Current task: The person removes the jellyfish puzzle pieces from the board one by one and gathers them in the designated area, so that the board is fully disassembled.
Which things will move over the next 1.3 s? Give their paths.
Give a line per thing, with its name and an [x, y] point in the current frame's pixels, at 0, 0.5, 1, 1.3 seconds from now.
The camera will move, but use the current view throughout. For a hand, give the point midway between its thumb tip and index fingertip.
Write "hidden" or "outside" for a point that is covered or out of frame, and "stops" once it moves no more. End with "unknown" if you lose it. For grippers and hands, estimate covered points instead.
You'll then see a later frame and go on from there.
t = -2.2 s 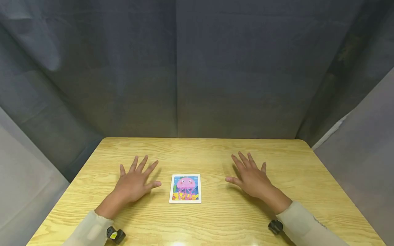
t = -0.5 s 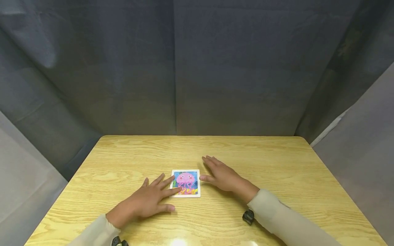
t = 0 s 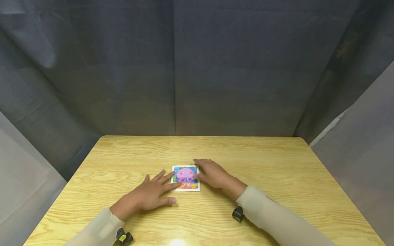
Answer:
right hand: [200, 167] [192, 166] [188, 166] [187, 167]

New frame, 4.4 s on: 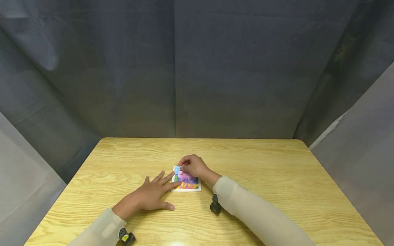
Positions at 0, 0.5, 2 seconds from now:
light blue and pink corner puzzle piece: [178, 169] [178, 170] [190, 166]
right hand: [186, 167] [186, 166] [197, 161]

